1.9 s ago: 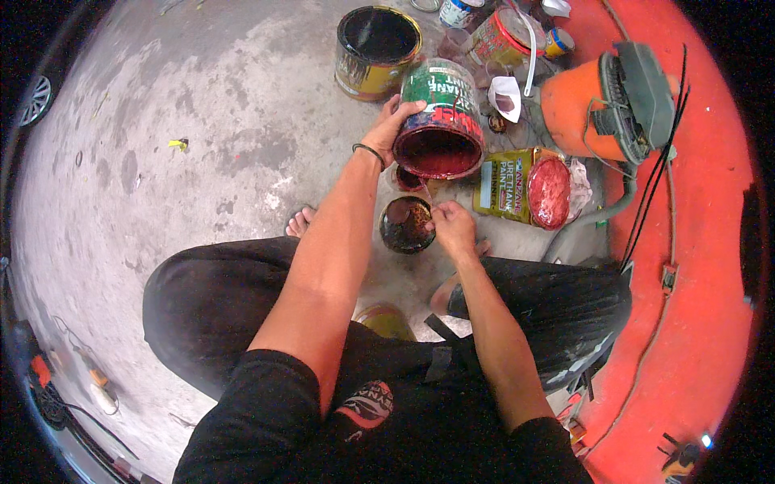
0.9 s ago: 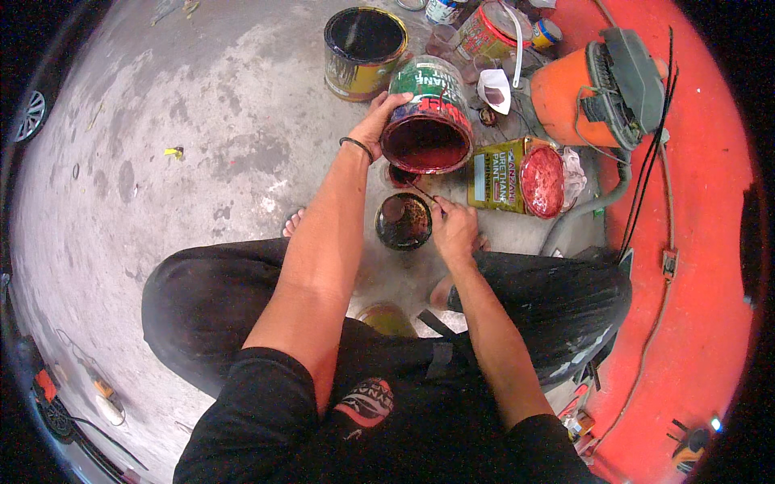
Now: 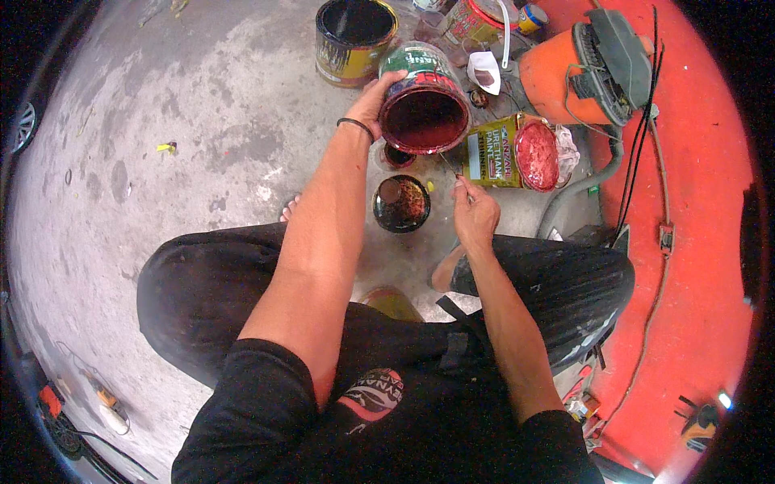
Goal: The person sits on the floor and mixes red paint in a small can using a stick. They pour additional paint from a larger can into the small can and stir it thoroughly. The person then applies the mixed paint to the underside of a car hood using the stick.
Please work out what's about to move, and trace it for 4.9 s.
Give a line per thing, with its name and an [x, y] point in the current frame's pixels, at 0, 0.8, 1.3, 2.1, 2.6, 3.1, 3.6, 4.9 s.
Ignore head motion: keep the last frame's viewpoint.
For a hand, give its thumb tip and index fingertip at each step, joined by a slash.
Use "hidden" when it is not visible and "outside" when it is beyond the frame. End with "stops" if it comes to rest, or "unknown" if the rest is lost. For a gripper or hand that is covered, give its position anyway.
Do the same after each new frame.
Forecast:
large red paint can with green label: [423, 99] [427, 101] [422, 104] [422, 105] [427, 99] [419, 106] [418, 106] [436, 88]
thin stirring stick: [453, 171] [442, 175] [414, 188] [408, 175] [422, 171] [435, 160] [438, 163] [420, 164]
left hand: [399, 70]/[409, 81] [410, 74]/[397, 80] [405, 80]/[387, 89] [403, 80]/[384, 90] [396, 59]/[417, 71] [396, 62]/[414, 75] [397, 65]/[411, 78] [402, 49]/[423, 56]
right hand: [459, 183]/[460, 178] [443, 192]/[445, 184] [415, 193]/[419, 190] [411, 192]/[414, 186] [431, 189]/[433, 175] [444, 166]/[444, 162] [452, 171]/[451, 164] [423, 177]/[424, 167]

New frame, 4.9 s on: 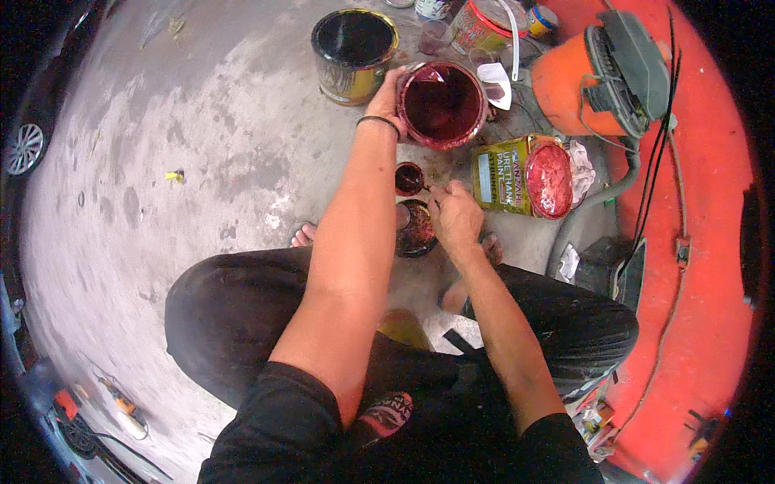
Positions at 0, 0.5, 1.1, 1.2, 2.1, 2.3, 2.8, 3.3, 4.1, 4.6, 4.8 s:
large red paint can with green label: [442, 106] [420, 80] [433, 80] stops
round paint can lid with red-coated underside: [549, 180] [549, 180] [549, 180] [549, 180] [540, 178] [559, 172] [470, 23] [434, 69] [438, 69] [436, 73] [436, 78]
left hand: [403, 66]/[426, 73] [396, 73]/[412, 86] outside outside [513, 157]/[497, 166] [541, 145]/[521, 160] outside [402, 83]/[390, 58] [406, 86]/[396, 60] [423, 50]/[401, 38] [430, 33]/[400, 19]
right hand: [432, 202]/[432, 191] [421, 198]/[423, 190] [402, 184]/[416, 166] [408, 176]/[426, 150] [588, 150]/[556, 167] [604, 145]/[570, 160] [513, 37]/[495, 44] [459, 87]/[481, 78] [467, 79]/[487, 65] [457, 40]/[466, 58] [459, 47]/[466, 65]

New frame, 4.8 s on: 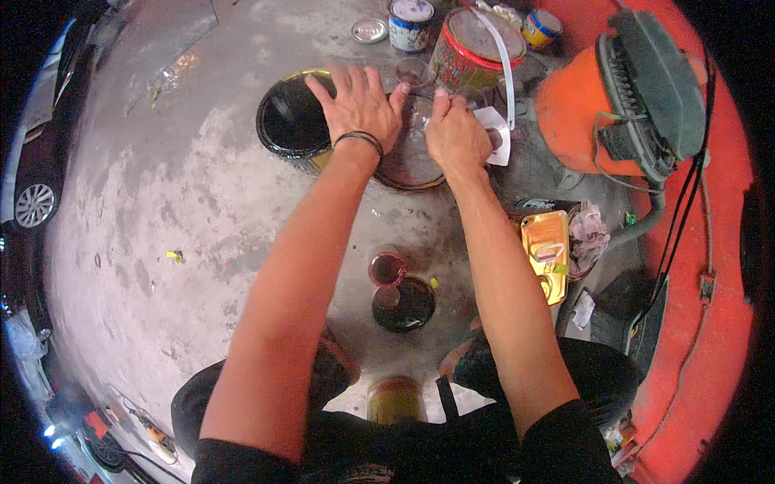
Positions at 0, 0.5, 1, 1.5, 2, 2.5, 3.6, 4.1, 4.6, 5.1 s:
large red paint can with green label: [414, 145] [424, 172] [437, 185] [431, 172] [421, 185] [424, 172] [432, 215] stops
round paint can lid with red-coated underside: [414, 142] [424, 171] [435, 187] [428, 180] [421, 204] [428, 191] [433, 165] stops
paint-stained pinkish white rag: [587, 236] [587, 236] [587, 236] [587, 236] [587, 236] [587, 236] [573, 227] [641, 213] [350, 252] [478, 167]
left hand: [400, 83]/[364, 69] [443, 119]/[419, 109] [391, 146]/[386, 158] [391, 128]/[377, 131] [352, 175]/[362, 206] [357, 161]/[370, 189] [276, 178]/[341, 151] [220, 210]/[514, 79] [241, 205]/[379, 143] [378, 274]/[400, 81]
right hand: [441, 94]/[455, 109] [470, 138]/[471, 156] [473, 208]/[468, 213] [460, 141]/[465, 154] [457, 152]/[460, 163] [447, 119]/[452, 142] [579, 239]/[581, 216] [707, 216]/[692, 173] [376, 369]/[366, 322] [572, 137]/[481, 131]

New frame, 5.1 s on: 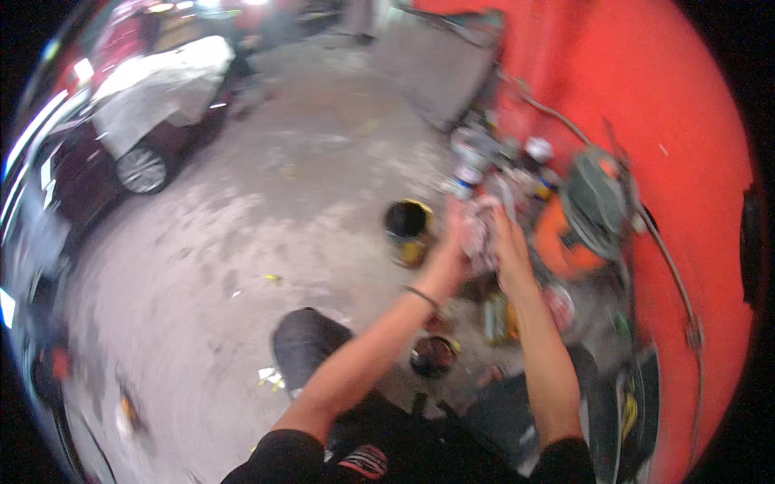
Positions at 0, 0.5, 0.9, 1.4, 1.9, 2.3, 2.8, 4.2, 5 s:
small red paint mixing can: [441, 322] [441, 322] [441, 322] [441, 322] [441, 322] [441, 322] [441, 322] [427, 292] [453, 300]
paint-stained pinkish white rag: [480, 236] [412, 210] [433, 226] [420, 214] [467, 214] [476, 226] [545, 296] stops
left hand: [452, 215]/[458, 198] [385, 184]/[416, 187] [425, 220]/[426, 208] [384, 186]/[417, 194] [474, 240]/[469, 222] [484, 216]/[495, 218] [404, 151]/[434, 157] [376, 251]/[365, 227] [449, 327]/[451, 283]
right hand: [498, 210]/[478, 217] [434, 238]/[428, 214] [447, 244]/[447, 237] [527, 198]/[469, 183] [510, 207]/[467, 193] [493, 229]/[491, 217] [574, 273]/[579, 289] [422, 298]/[431, 257] [458, 298]/[456, 268]

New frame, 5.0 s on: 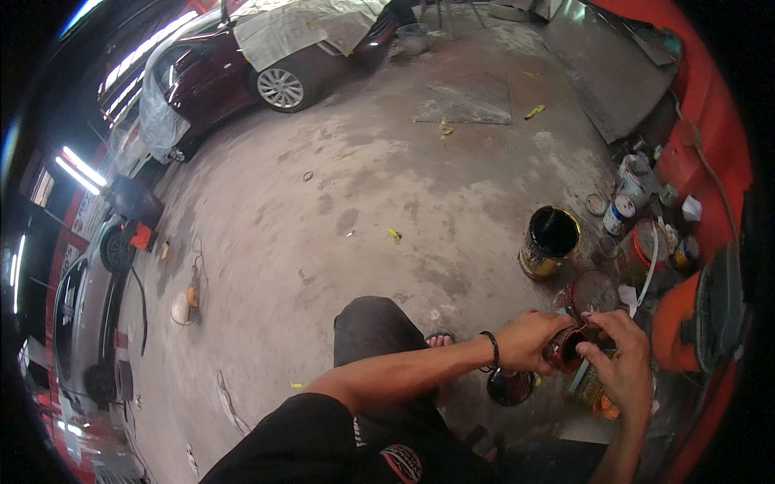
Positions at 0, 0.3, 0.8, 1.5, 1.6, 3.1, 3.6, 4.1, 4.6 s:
small red paint mixing can: [569, 348] [581, 327] [575, 299] [575, 305] [574, 305] [561, 275] [559, 265] [557, 271] [554, 295]
thin stirring stick: [586, 345] [597, 332] [589, 317] [592, 308] [591, 309] [580, 301] [588, 298] [601, 309] [595, 325]
left hand: [549, 370]/[574, 325] [561, 351]/[580, 309] [551, 319]/[568, 275] [548, 324]/[566, 282] [548, 324]/[566, 282] [543, 295]/[554, 251] [545, 286]/[555, 238] [542, 290]/[553, 244] [531, 310]/[552, 272]
right hand: [577, 354]/[591, 318] [598, 336]/[603, 325] [591, 323]/[597, 314] [588, 316]/[594, 316] [586, 318]/[592, 316] [582, 315]/[585, 300] [600, 323]/[604, 309] [618, 334]/[622, 322] [599, 336]/[606, 328]

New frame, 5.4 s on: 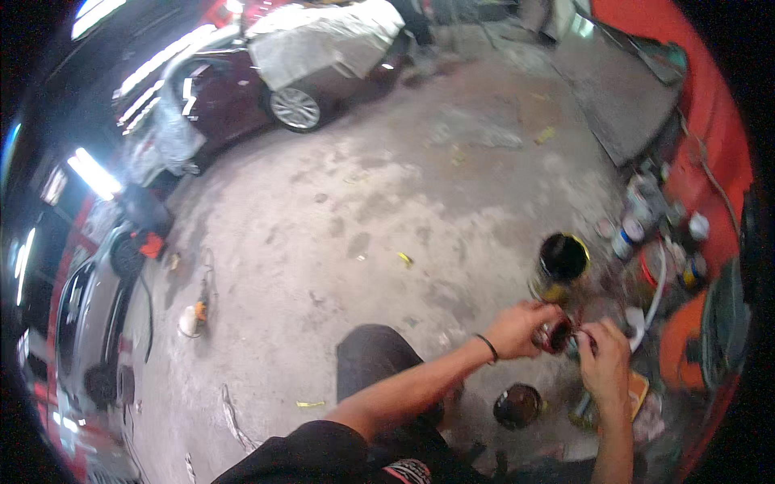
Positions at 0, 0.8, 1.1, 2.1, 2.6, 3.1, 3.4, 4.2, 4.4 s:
small red paint mixing can: [553, 333] [557, 326] [557, 328] [529, 307] [310, 117] [281, 45] [271, 35] [292, 20] [291, 15]
thin stirring stick: [580, 335] [582, 325] [582, 327] [560, 293] [297, 16] [296, 1] [281, 8] [292, 3] [292, 3]
left hand: [535, 349]/[555, 312] [540, 345]/[559, 301] [539, 348]/[559, 304] [524, 334]/[526, 276] [304, 142]/[311, 101] [285, 47]/[279, 42] [281, 31]/[272, 33] [297, 21]/[288, 18] [296, 16]/[287, 14]
right hand: [577, 340]/[580, 340] [588, 324]/[591, 321] [587, 328]/[590, 327] [562, 310]/[565, 288] [284, 18]/[301, 18] [287, 1]/[294, 6] [276, 7]/[282, 10] [293, 1]/[296, 2] [293, 2]/[295, 2]

